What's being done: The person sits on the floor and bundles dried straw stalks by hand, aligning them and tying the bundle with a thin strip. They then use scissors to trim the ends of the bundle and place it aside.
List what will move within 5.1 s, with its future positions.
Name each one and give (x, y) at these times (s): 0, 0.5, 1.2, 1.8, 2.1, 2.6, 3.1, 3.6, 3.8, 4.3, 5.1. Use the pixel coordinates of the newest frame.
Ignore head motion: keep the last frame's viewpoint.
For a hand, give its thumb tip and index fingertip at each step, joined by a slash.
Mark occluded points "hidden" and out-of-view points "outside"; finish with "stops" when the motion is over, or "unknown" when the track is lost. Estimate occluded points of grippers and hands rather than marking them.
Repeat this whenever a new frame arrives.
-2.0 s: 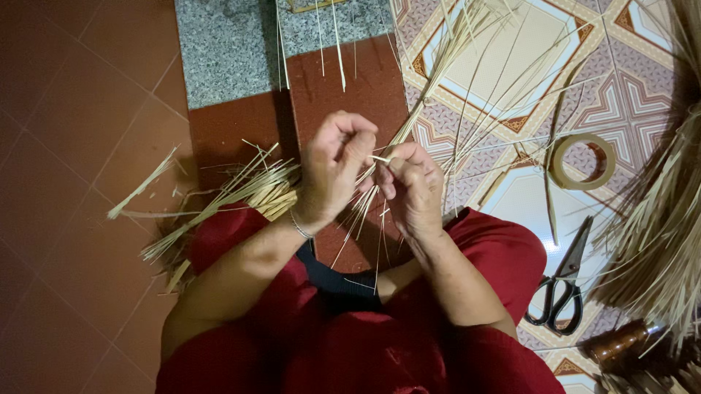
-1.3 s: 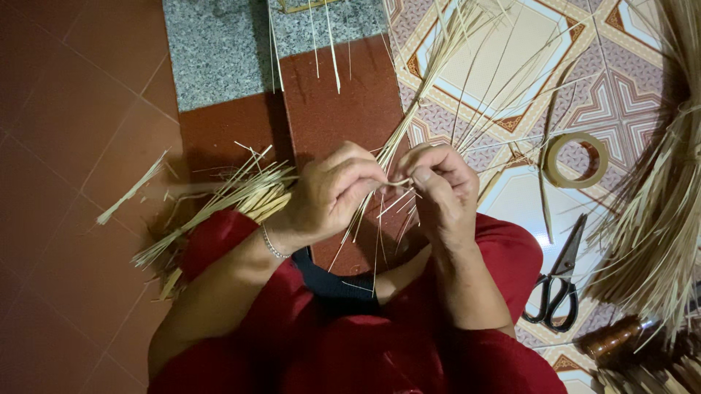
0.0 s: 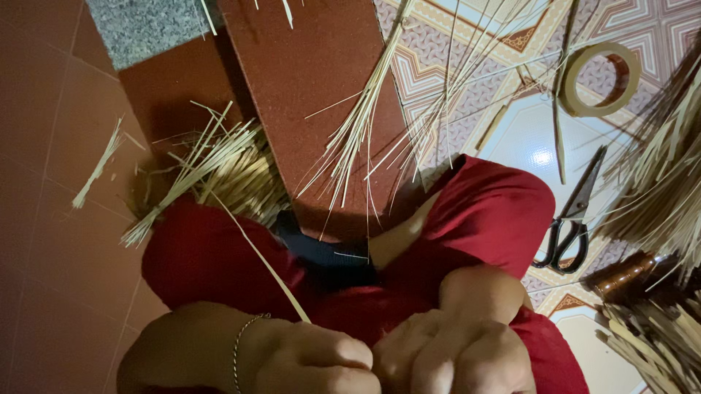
long split straw strip: (303, 317) (408, 347) (377, 293) (356, 237) (376, 227) (358, 177) (334, 138) (337, 110) (338, 106) (354, 108) (371, 106)
left hand: (364, 385)/outside (379, 384)/(389, 387) (370, 290)/(362, 293) (335, 230)/(335, 234) (355, 219)/(334, 191) (341, 186)/(341, 183) (307, 129)/(318, 151) (305, 121)/(317, 127) (320, 108)/(326, 112) (337, 108)/(338, 102) (348, 116)/(347, 111)
right hand: outside (424, 279)/(413, 287) (468, 133)/(456, 154) (498, 127)/(460, 131) (405, 227)/(398, 219) (399, 107)/(395, 116) (399, 60)/(398, 73) (435, 27)/(420, 31) (382, 96)/(369, 74) (384, 91)/(379, 88) (413, 63)/(411, 65)

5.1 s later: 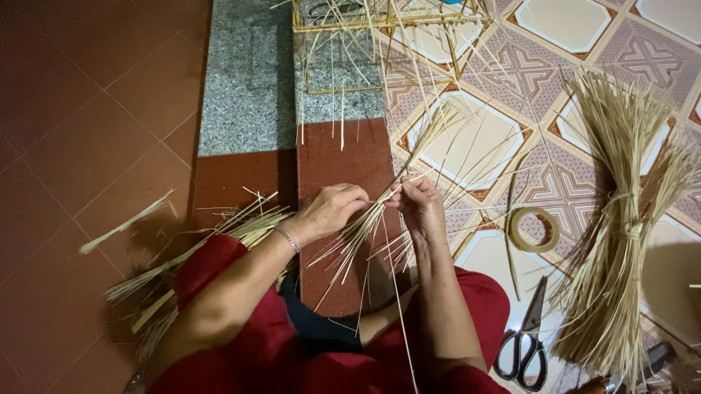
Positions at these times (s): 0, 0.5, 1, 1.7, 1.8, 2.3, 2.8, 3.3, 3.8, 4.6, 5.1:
left hand: (364, 203)/(364, 200) (373, 207)/(368, 201) (369, 201)/(373, 194) (368, 204)/(369, 200) (373, 205)/(374, 202) (374, 205)/(376, 202) (372, 204)/(368, 204) (380, 209)/(378, 207) (375, 206)/(377, 204) (383, 213)/(379, 213) (368, 207)/(370, 208)
right hand: (407, 183)/(406, 184) (410, 183)/(407, 183) (421, 178)/(416, 178) (389, 193)/(386, 197) (391, 192)/(388, 195) (403, 188)/(402, 193) (385, 196)/(381, 196) (389, 193)/(388, 199) (396, 191)/(394, 196) (393, 196)/(391, 197) (401, 199)/(403, 200)

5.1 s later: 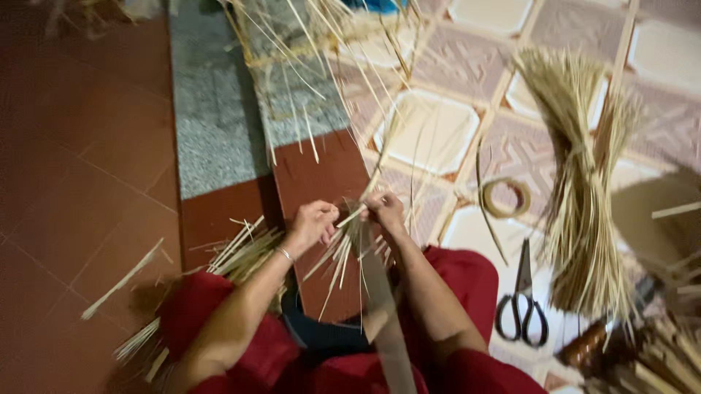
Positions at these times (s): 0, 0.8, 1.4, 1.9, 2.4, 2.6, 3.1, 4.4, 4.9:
small straw bundle: (376, 175) (376, 175) (376, 175) (376, 175) (376, 175) (376, 175) (353, 162) (285, 167) (258, 186)
twisted straw tie: (378, 170) (378, 170) (378, 170) (378, 170) (378, 170) (378, 170) (378, 170) (276, 181) (266, 197)
long split straw strip: (352, 217) (368, 224) (461, 178) (432, 192) (432, 192) hidden hidden hidden hidden
left hand: (337, 212)/(339, 212) (323, 267)/(318, 277) (306, 217)/(303, 183) (318, 235)/(320, 214) (328, 232)/(326, 229) (342, 224)/(328, 215) (317, 207)/(315, 203) (243, 215)/(240, 204) (261, 186)/(263, 187)
right hand: (369, 198)/(371, 198) (387, 185)/(384, 186) (530, 171)/(534, 163) (440, 184)/(436, 185) (406, 209)/(403, 205) (405, 209)/(401, 204) (398, 211)/(396, 207) (321, 202)/(323, 191) (305, 237)/(296, 222)

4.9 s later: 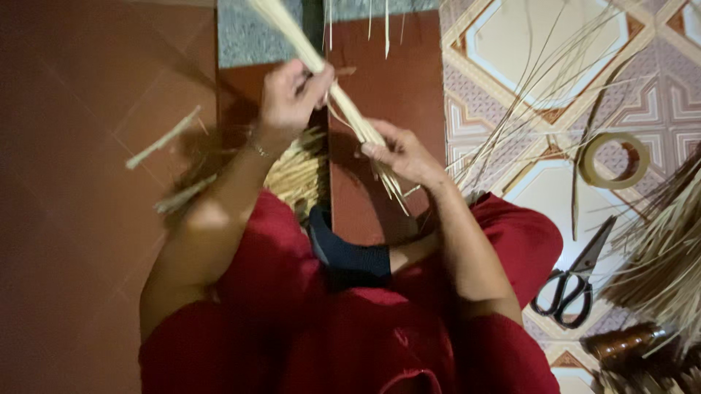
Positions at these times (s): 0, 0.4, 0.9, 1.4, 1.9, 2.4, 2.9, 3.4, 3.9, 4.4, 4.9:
small straw bundle: (326, 81) (385, 93) (471, 88) (460, 80) (432, 81) (440, 88) (431, 84) (425, 74) (429, 92) (428, 87) (435, 83)
twisted straw tie: (332, 90) (391, 96) (466, 91) (452, 87) (426, 87) (431, 96) (422, 91) (411, 96) (417, 101) (423, 92) (433, 92)
left hand: (328, 73)/(331, 75) (390, 93)/(374, 94) (375, 90)/(377, 71) (393, 103)/(395, 86) (401, 108)/(409, 113) (406, 119)/(404, 106) (399, 108)/(406, 112) (389, 102)/(394, 106) (397, 112)/(400, 112) (401, 102)/(408, 114) (408, 99)/(415, 112)
right hand: (366, 146)/(360, 126) (361, 144)/(366, 134) (413, 114)/(412, 110) (401, 126)/(402, 124) (403, 141)/(411, 137) (450, 99)/(453, 93) (459, 111)/(447, 126) (410, 126)/(435, 99) (415, 111)/(417, 106) (427, 106)/(424, 106) (444, 99)/(443, 101)

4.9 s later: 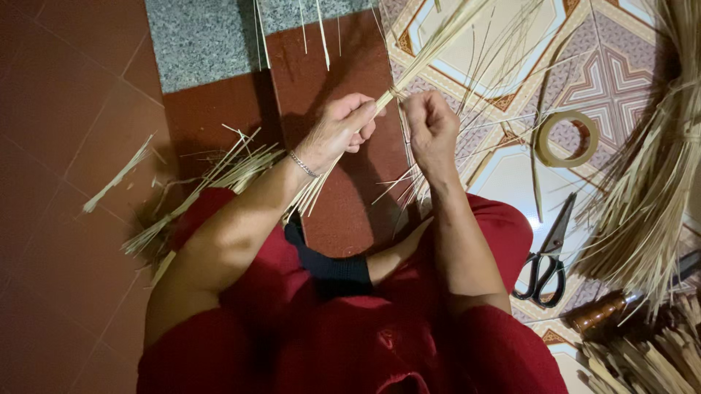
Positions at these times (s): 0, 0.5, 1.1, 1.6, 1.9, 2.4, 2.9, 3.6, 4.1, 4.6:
small straw bundle: (396, 88) (393, 88) (395, 90) (389, 86) (389, 89) (395, 92) (388, 87) (390, 93) (386, 96) (384, 102)
twisted straw tie: (396, 96) (391, 95) (393, 97) (387, 94) (388, 97) (392, 99) (384, 96) (386, 101) (385, 109) (380, 114)
left hand: (372, 106)/(381, 117) (372, 111)/(380, 116) (372, 110)/(379, 120) (368, 103)/(374, 119) (367, 102)/(373, 121) (371, 108)/(378, 122) (368, 106)/(374, 118) (374, 112)/(379, 110) (366, 111)/(361, 107) (356, 110)/(353, 108)
right hand: (408, 102)/(408, 103) (396, 102)/(399, 109) (401, 105)/(404, 100) (398, 108)/(394, 115) (402, 109)/(403, 113) (396, 108)/(406, 110) (388, 117)/(403, 103) (394, 110)/(397, 114) (394, 121)/(390, 123) (388, 126)/(387, 126)

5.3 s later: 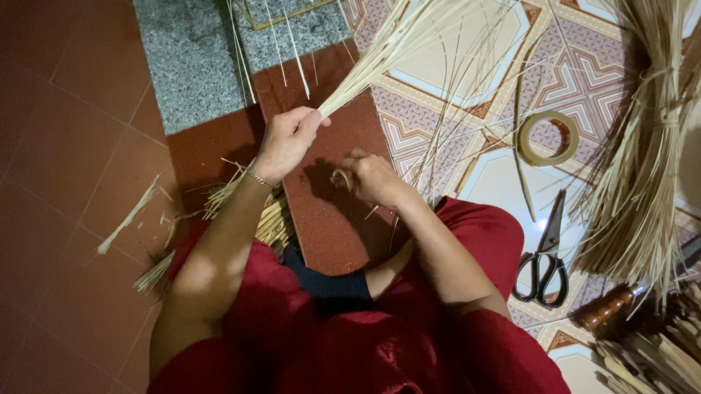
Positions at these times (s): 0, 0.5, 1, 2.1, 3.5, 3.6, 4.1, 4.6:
small straw bundle: (334, 102) (349, 113) (337, 100) (328, 116) (243, 84) (241, 84) (309, 103) (317, 102)
thin straw strand: hidden (439, 84) (470, 92) (543, 115) (333, 146) stops
thin straw strand: hidden hidden hidden hidden hidden hidden (370, 97) (384, 101)
left hand: (317, 115)/(327, 123) (325, 130)/(332, 138) (322, 127)/(329, 126) (311, 143)/(312, 136) (240, 123)/(240, 118) (240, 120)/(239, 115) (299, 134)/(300, 131) (312, 130)/(313, 129)
right hand: (349, 182)/(338, 168) (459, 89)/(448, 88) (470, 94)/(474, 91) (612, 110)/(618, 104) (424, 83)/(433, 68) (402, 90)/(411, 75) (390, 101)/(383, 96) (411, 92)/(405, 94)

